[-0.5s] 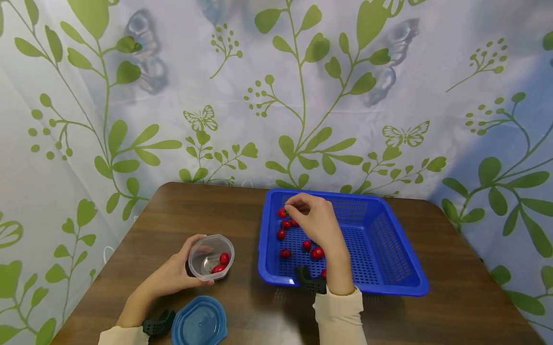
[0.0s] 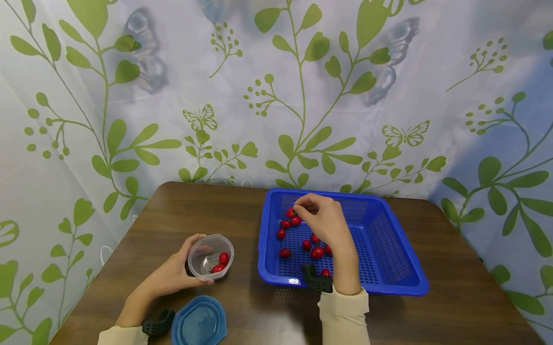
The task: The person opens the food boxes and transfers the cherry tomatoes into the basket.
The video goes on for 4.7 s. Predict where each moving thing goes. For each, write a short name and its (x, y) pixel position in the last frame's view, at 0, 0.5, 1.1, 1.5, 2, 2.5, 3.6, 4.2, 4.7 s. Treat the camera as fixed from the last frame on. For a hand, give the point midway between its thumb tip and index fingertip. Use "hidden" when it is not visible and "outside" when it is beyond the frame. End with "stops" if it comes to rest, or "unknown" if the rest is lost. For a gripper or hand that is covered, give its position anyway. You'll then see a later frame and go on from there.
small red cherry tomato: (291, 213) (297, 213) (285, 240) stops
right hand: (298, 208) (304, 211) (310, 215) (310, 215) (303, 213) (291, 212) (258, 222) (243, 230) (230, 238)

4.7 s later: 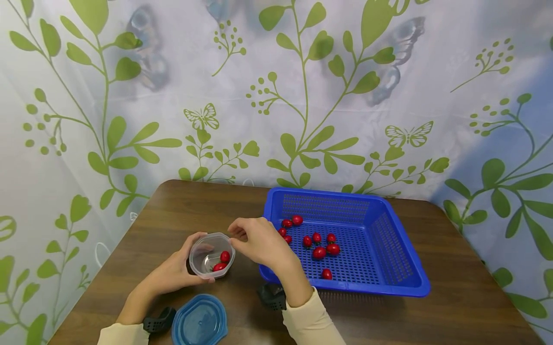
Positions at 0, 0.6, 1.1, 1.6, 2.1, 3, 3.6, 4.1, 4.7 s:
cherry tomato with green stem: (219, 267) (219, 267) (219, 267) hidden hidden hidden hidden hidden (204, 270)
right hand: (232, 238) (225, 246) (217, 256) (211, 263) (211, 266) (211, 276) (211, 271) (211, 272) (205, 268)

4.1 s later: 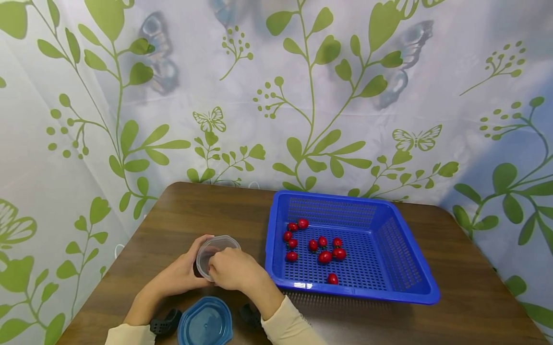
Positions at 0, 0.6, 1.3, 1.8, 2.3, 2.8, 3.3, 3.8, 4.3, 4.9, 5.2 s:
cherry tomato with green stem: hidden (210, 271) (208, 261) (210, 253) (220, 243) (232, 233) (241, 227) (257, 219) (270, 214) (284, 215) (291, 218)
right hand: (216, 274) (211, 269) (210, 259) (214, 250) (225, 239) (237, 232) (248, 225) (264, 218) (278, 214) (291, 213) (298, 216)

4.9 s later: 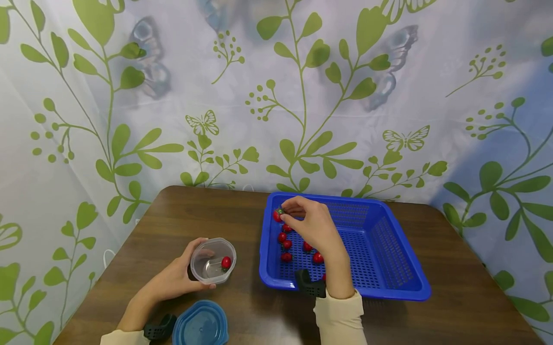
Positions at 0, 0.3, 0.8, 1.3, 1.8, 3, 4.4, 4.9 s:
cherry tomato with green stem: (277, 216) (284, 219) (293, 222) (298, 241) (302, 260) stops
right hand: (285, 214) (291, 217) (301, 219) unknown

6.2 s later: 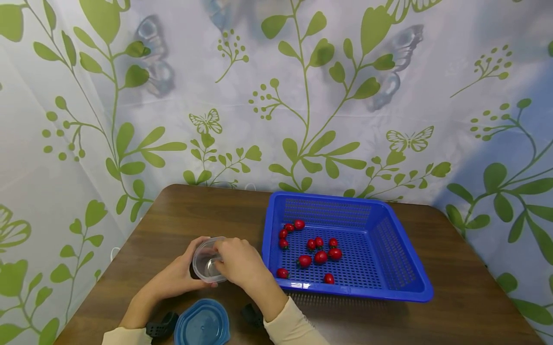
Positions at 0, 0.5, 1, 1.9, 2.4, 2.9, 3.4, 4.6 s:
red cherry tomato: hidden hidden hidden hidden hidden hidden (204, 264) (218, 242)
right hand: (218, 260) (216, 262) (209, 263) (207, 267) (207, 270) (207, 273) (203, 270) (218, 244)

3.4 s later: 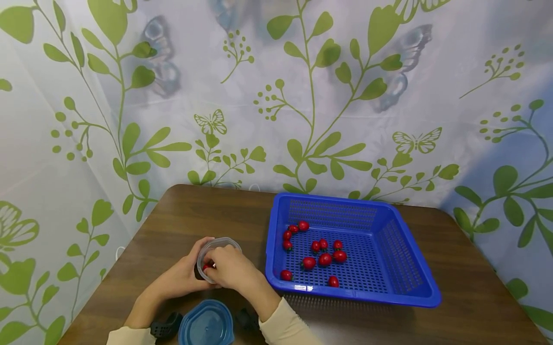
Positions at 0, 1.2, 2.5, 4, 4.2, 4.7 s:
red cherry tomato: (208, 265) (222, 243) (246, 233) (274, 225) (277, 225) (289, 224)
right hand: (207, 270) (223, 244) (247, 236) (274, 229) (278, 229) (290, 229)

